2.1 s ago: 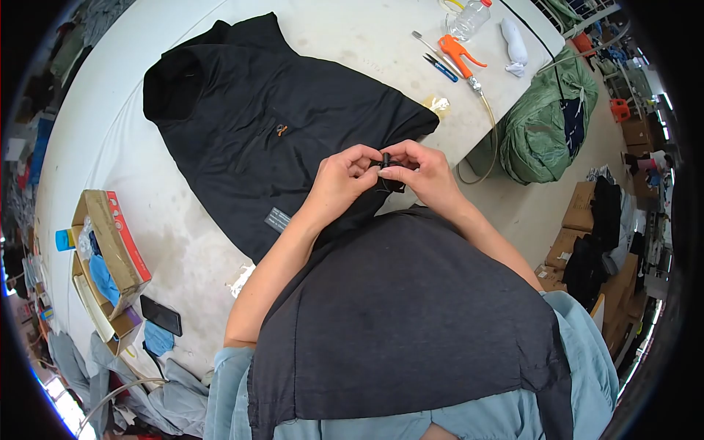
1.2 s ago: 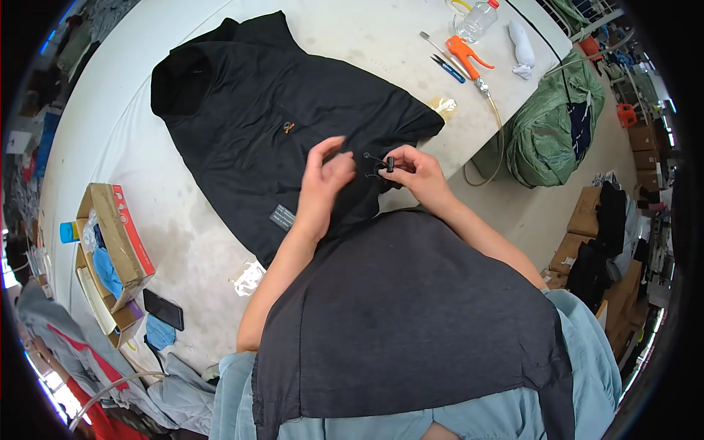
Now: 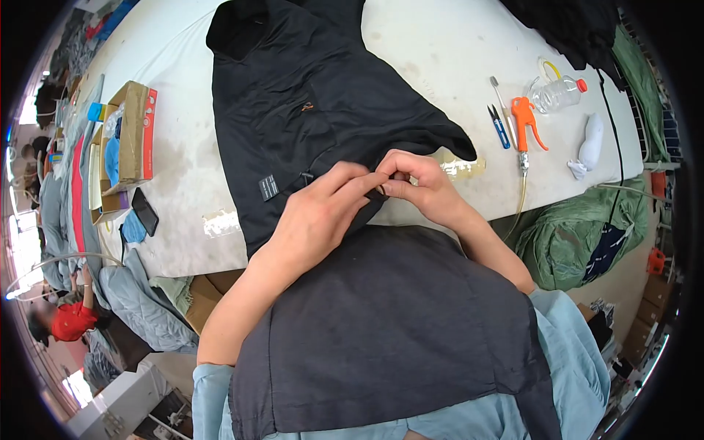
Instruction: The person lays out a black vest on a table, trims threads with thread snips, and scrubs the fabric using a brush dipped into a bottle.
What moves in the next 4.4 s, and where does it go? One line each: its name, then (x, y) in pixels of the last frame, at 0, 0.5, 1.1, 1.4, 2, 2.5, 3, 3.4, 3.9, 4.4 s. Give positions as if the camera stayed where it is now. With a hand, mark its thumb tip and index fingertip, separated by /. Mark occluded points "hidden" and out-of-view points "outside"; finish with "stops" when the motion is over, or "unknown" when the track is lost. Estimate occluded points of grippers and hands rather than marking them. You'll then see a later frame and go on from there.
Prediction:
black vest: (310, 108) (337, 108) (324, 115) stops
blue thread snips: (499, 129) (499, 129) (493, 135) (416, 202) (405, 205) (424, 197) (422, 190) (423, 200) (443, 195) (450, 191)
left hand: (358, 206)/(379, 179) (363, 198)/(372, 190) (370, 209)/(373, 205) (366, 206)/(367, 203) (364, 211)/(363, 208) (369, 215)/(371, 208) (374, 220)/(378, 209) (374, 220)/(376, 211) (379, 224)/(378, 200) (379, 228)/(391, 203)
right hand: (381, 190)/(380, 188) (480, 118)/(482, 110) (483, 148)/(488, 141) (390, 217)/(386, 198) (380, 214)/(378, 197) (396, 208)/(391, 190) (394, 211)/(394, 185) (395, 217)/(395, 188) (415, 217)/(423, 198) (425, 211)/(433, 190)

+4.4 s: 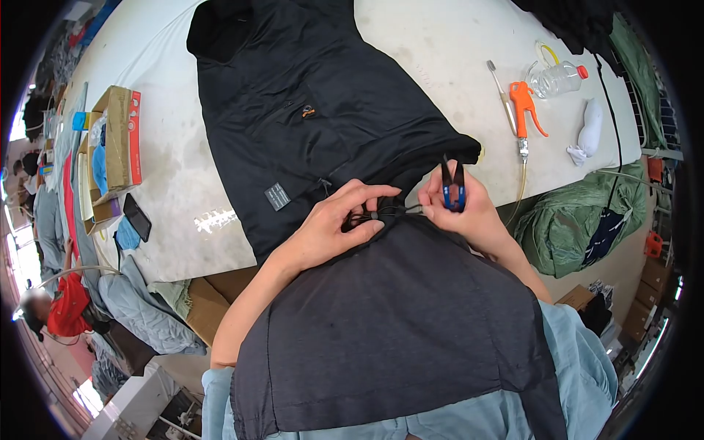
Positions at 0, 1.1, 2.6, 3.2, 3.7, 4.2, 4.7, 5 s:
blue thread snips: (453, 187) (401, 187) (409, 202) (416, 200) (400, 205) (408, 205) (430, 205) (419, 191)
left hand: (378, 227)/(390, 200) (352, 203)/(347, 185) (375, 201)/(383, 205) (374, 201)/(382, 204) (371, 200)/(380, 202) (371, 201)/(379, 202) (378, 213)/(382, 199) (381, 227)/(383, 202)
right hand: (426, 208)/(434, 186) (371, 220)/(374, 199) (401, 213)/(396, 194) (407, 208)/(400, 193) (402, 213)/(397, 195) (388, 216)/(386, 191) (402, 206)/(400, 186) (394, 195)/(392, 192)

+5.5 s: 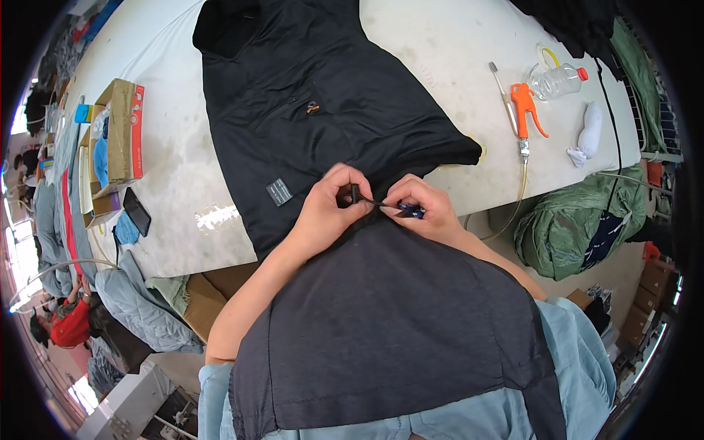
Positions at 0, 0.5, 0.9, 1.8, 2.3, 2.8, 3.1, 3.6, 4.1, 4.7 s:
blue thread snips: (405, 210) (413, 225) (406, 200) (404, 203) (412, 199) (452, 166) (415, 181) (401, 173) (418, 166) (405, 189)
left hand: (369, 207)/(366, 194) (364, 203)/(368, 198) (370, 201)/(368, 197) (368, 204)/(366, 200) (369, 203)/(365, 198) (380, 202)/(377, 182) (367, 188)/(364, 183) (360, 174)/(357, 171) (375, 193)/(372, 176) (365, 200)/(368, 199)
right hand: (389, 213)/(391, 199) (399, 220)/(395, 209) (383, 200)/(380, 188) (399, 209)/(393, 191) (401, 206)/(399, 195) (422, 177)/(419, 172) (392, 196)/(390, 178) (383, 190)/(385, 175) (390, 184)/(399, 171) (380, 197)/(375, 195)

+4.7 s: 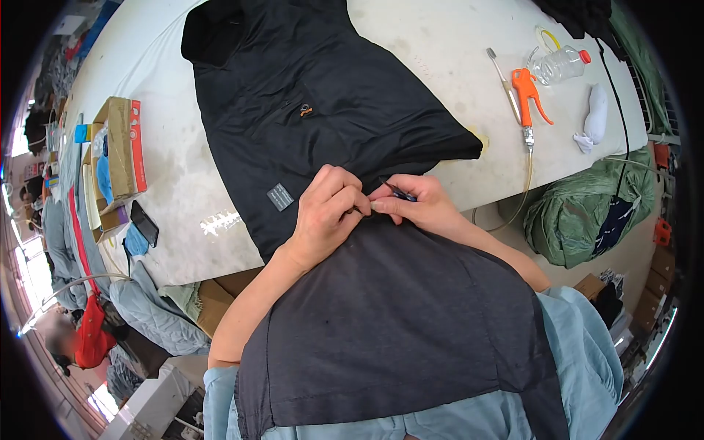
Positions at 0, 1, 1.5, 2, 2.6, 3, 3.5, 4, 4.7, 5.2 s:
blue thread snips: (400, 192) (453, 198) (413, 210) (409, 210) (451, 200) (410, 199) (435, 188) (433, 198) (479, 220) (490, 229)
right hand: (375, 203)/(370, 201) (415, 212)/(415, 214) (403, 221)/(398, 208) (401, 219)/(394, 207) (428, 215)/(434, 215) (391, 203)/(385, 199) (409, 194)/(405, 194) (411, 202)/(407, 201) (459, 219)/(462, 227) (471, 218)/(470, 220)

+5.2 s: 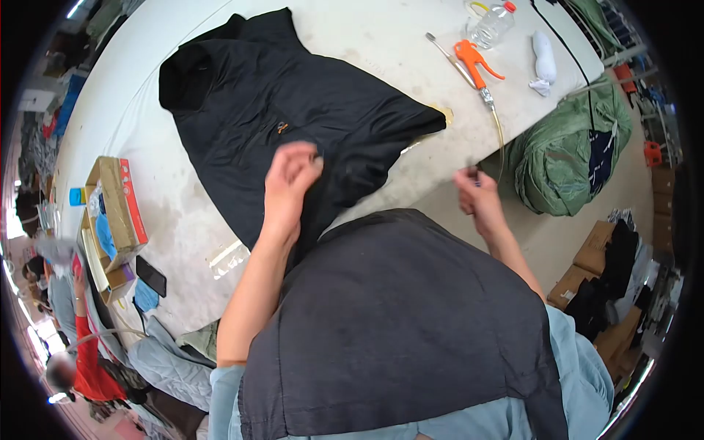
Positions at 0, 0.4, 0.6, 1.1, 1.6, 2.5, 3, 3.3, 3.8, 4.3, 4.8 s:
black vest: (286, 128) (287, 135) (287, 135) (274, 112) (284, 129) outside (214, 55) (289, 146) stops
blue thread snips: (475, 178) (492, 152) (465, 118) (468, 28) (440, 118) hidden hidden (467, 116) (457, 120) (410, 88) (396, 51)
left hand: (338, 179)/(335, 155) (338, 199)/(339, 185) (247, 235)/(231, 231) (173, 209)/(161, 191) (275, 280)/(253, 262) unknown
right hand: (454, 174)/(454, 178) (475, 146)/(470, 139) (447, 114)/(449, 109) (440, 45)/(433, 38) (433, 136)/(421, 108) unknown

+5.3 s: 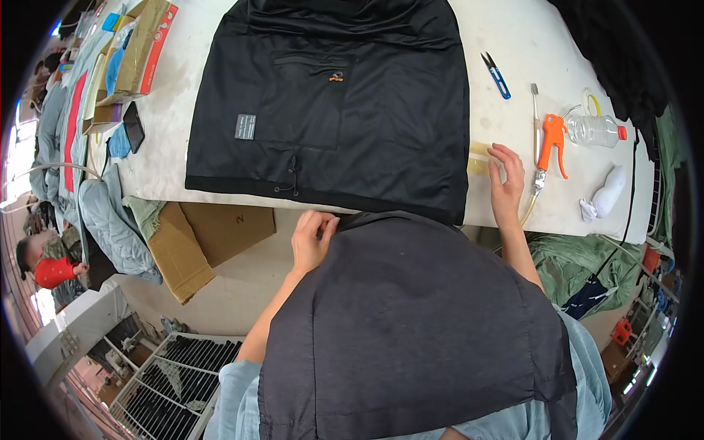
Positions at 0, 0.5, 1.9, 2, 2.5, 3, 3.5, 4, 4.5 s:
blue thread snips: (497, 77) (497, 77) (488, 76) (487, 85) (422, 197) (402, 214) (404, 210) (409, 211) (402, 208)
left hand: (337, 219)/(332, 218) (317, 241)/(314, 239) (339, 242)/(334, 240) (346, 231)/(339, 228) (373, 216)/(367, 215) (373, 225)/(374, 229) (377, 231)/(377, 229) (383, 226)/(378, 223) (385, 215)/(378, 209)
right hand: (492, 164)/(492, 150) (487, 172)/(485, 161) (482, 86)/(486, 71) (484, 92)/(488, 78) (417, 199)/(414, 181) (397, 219)/(398, 206) (397, 215)/(399, 203) (405, 217)/(407, 206) (403, 213)/(403, 205)

